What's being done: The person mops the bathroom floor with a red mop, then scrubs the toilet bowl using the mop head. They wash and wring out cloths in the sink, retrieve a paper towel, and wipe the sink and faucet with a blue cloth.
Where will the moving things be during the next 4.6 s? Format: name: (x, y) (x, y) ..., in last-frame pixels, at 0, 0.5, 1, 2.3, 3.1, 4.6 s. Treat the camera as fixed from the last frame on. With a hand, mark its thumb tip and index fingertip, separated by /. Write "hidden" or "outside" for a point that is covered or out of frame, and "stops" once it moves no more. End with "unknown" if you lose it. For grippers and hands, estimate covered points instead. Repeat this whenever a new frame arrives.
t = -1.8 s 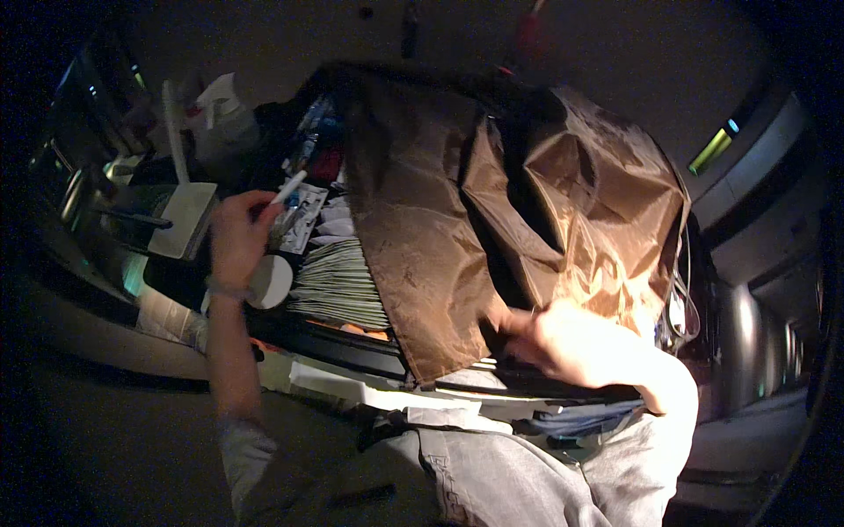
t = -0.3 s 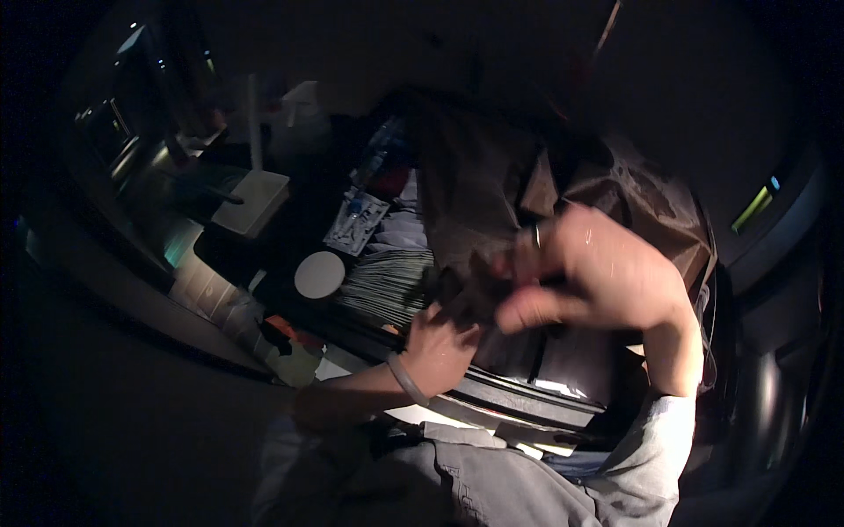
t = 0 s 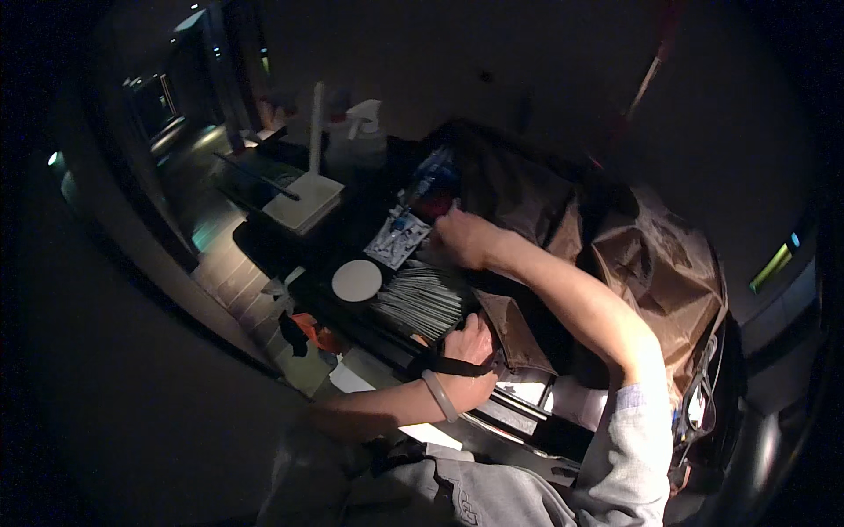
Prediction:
wide white amenity packet: hidden (424, 208) (366, 403) hidden hidden hidden
brown fabric cover: (521, 237) (512, 266) (512, 266) hidden hidden hidden
left hand: (487, 361)/(489, 342) (460, 362)/(466, 340) outside/(353, 526) unknown
right hand: (438, 247)/(437, 243) (443, 180)/(439, 173) (363, 360)/(346, 340) unknown

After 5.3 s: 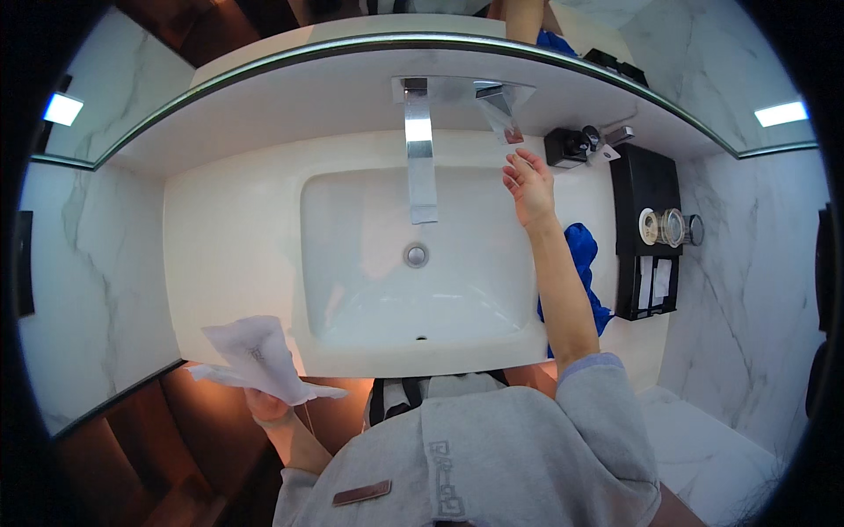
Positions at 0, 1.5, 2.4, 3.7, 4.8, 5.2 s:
blue cloth: (583, 274) (583, 274) (570, 304) (602, 315) stops
wide white amenity packet: (259, 354) (269, 355) (503, 276) (649, 270) stops
long narrow white amenity packet: (259, 382) (269, 376) (509, 322) (640, 309) (639, 275) (653, 275)
small white toothpaste tube: hidden hidden hidden hidden (621, 282) (642, 287)
left hand: (273, 387)/(263, 351) (272, 377)/(282, 365) (494, 327)/(499, 292) (640, 301)/(633, 308) (627, 264)/(632, 274) (645, 284)/(645, 275)
right hand: (516, 156)/(517, 151) (470, 186)/(473, 177) (550, 275)/(555, 276) (660, 280)/(657, 278) (636, 282)/(641, 277) (637, 304)/(638, 299)

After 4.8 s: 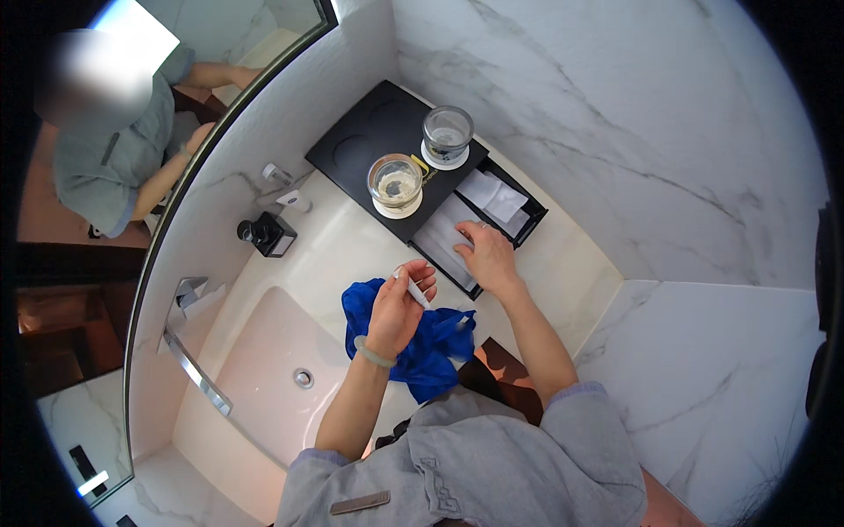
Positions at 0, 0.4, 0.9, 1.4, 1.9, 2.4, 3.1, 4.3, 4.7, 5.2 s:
blue cloth: (419, 343) (419, 343) (419, 343) (419, 343) (419, 343) (381, 320) (346, 169) (276, 263) (104, 386) (53, 199)
long narrow white amenity packet: (446, 242) (453, 233) (459, 254) (464, 253) (440, 234) (440, 234) (440, 234) hidden hidden hidden
small white toothpaste tube: (414, 289) (453, 258) (472, 244) (472, 241) (472, 241) hidden hidden hidden hidden hidden
black amenity box drawer: (476, 225) (476, 225) (476, 225) (476, 225) (475, 223) (463, 211) stops
left hand: (402, 267)/(423, 263) (443, 260)/(448, 240) (449, 264)/(449, 243) (452, 259)/(453, 233) (454, 255)/(459, 227) (361, 306)/(356, 288) (352, 158)/(348, 140) (287, 273)/(272, 262) (275, 399)/(271, 389) (255, 436)/(251, 428)
right hand: (460, 244)/(463, 229) (465, 278)/(465, 269) (487, 258)/(485, 251) (494, 267)/(512, 254) (491, 257)/(505, 247) (402, 358)/(402, 319) (408, 331)/(407, 299) (341, 229)/(346, 181) (140, 351)/(124, 347) (120, 197)/(114, 152)

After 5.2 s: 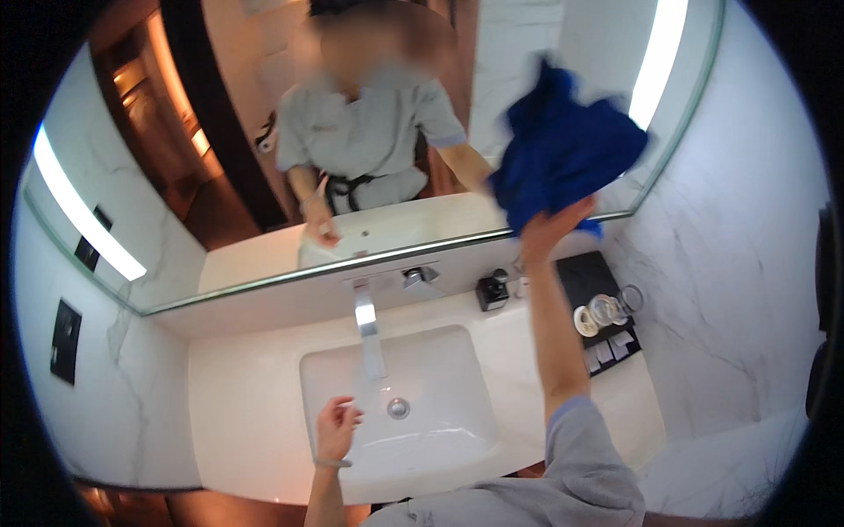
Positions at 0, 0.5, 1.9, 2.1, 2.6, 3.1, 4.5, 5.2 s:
blue cloth: (564, 152) (242, 277) (307, 396) (300, 406) (303, 462) (338, 453) (371, 326) (391, 347)
left hand: (355, 409)/(355, 401) (350, 434)/(351, 423) (291, 393)/(307, 383) (280, 406)/(284, 394) (262, 456)/(267, 435) (283, 453)/(284, 451) (356, 346)/(357, 335) (370, 395)/(373, 390)
right hand: (542, 191)/(574, 178) (253, 280)/(239, 270) (323, 427)/(316, 407) (326, 427)/(333, 387) (354, 483)/(351, 472) (436, 446)/(440, 435) (383, 351)/(369, 332) (399, 339)/(403, 315)

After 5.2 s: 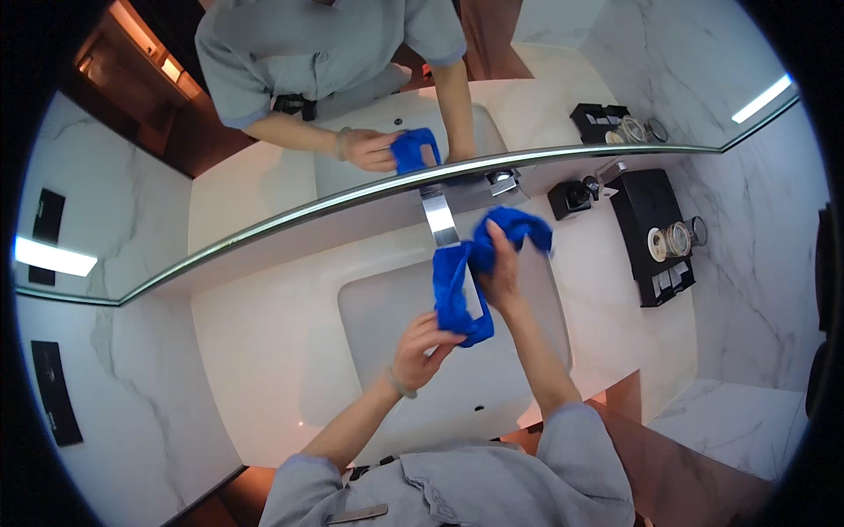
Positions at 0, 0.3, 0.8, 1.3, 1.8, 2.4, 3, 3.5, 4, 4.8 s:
blue cloth: (472, 270) (458, 255) (461, 240) (503, 207) (493, 218) (465, 243) (495, 221) (382, 265) (387, 415) (398, 419)
left hand: (447, 336)/(454, 331) (421, 299)/(429, 293) (416, 282)/(423, 263) (476, 230)/(464, 198) (477, 224)/(477, 201) (425, 247)/(427, 227) (440, 241)/(444, 221) (329, 288)/(337, 261) (362, 467)/(359, 445) (381, 441)/(385, 421)
right hand: (473, 256)/(484, 226) (453, 218)/(478, 196) (463, 241)/(480, 215) (503, 203)/(525, 181) (501, 213)/(506, 194) (474, 250)/(488, 230) (466, 207)/(473, 181) (367, 273)/(371, 251) (390, 461)/(378, 441) (454, 420)/(444, 405)

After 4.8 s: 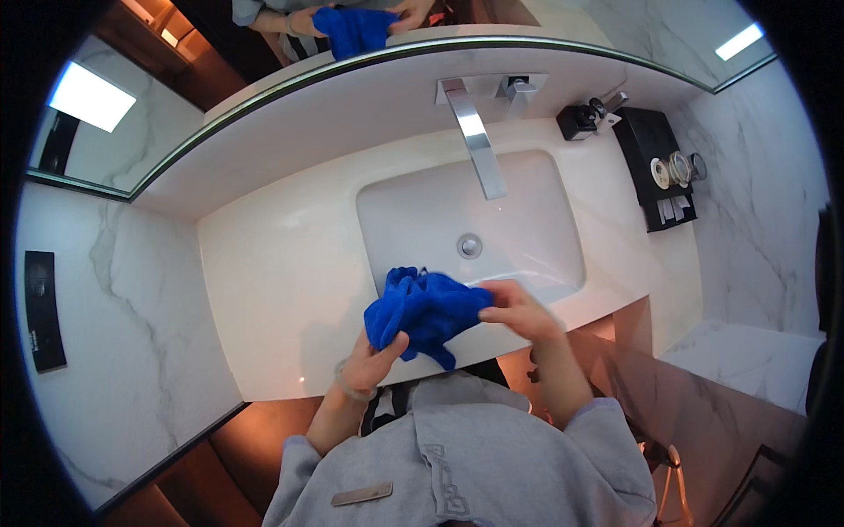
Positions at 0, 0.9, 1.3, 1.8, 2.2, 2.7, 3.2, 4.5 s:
blue cloth: (422, 312) (514, 235) (433, 245) (512, 198) (541, 272) (455, 318) (513, 254) (421, 274)
left hand: (405, 337)/(407, 317) (390, 353)/(396, 338) (395, 339)/(399, 326) (520, 211)/(520, 183) (561, 290)/(555, 266) (483, 330)/(479, 324) (498, 249)/(499, 248) (354, 315)/(362, 307)
right hand: (481, 312)/(469, 299) (500, 240)/(493, 213) (426, 263)/(420, 226) (538, 200)/(547, 178) (608, 279)/(619, 263) (601, 274)/(610, 260) (519, 267)/(515, 245) (428, 307)/(406, 293)

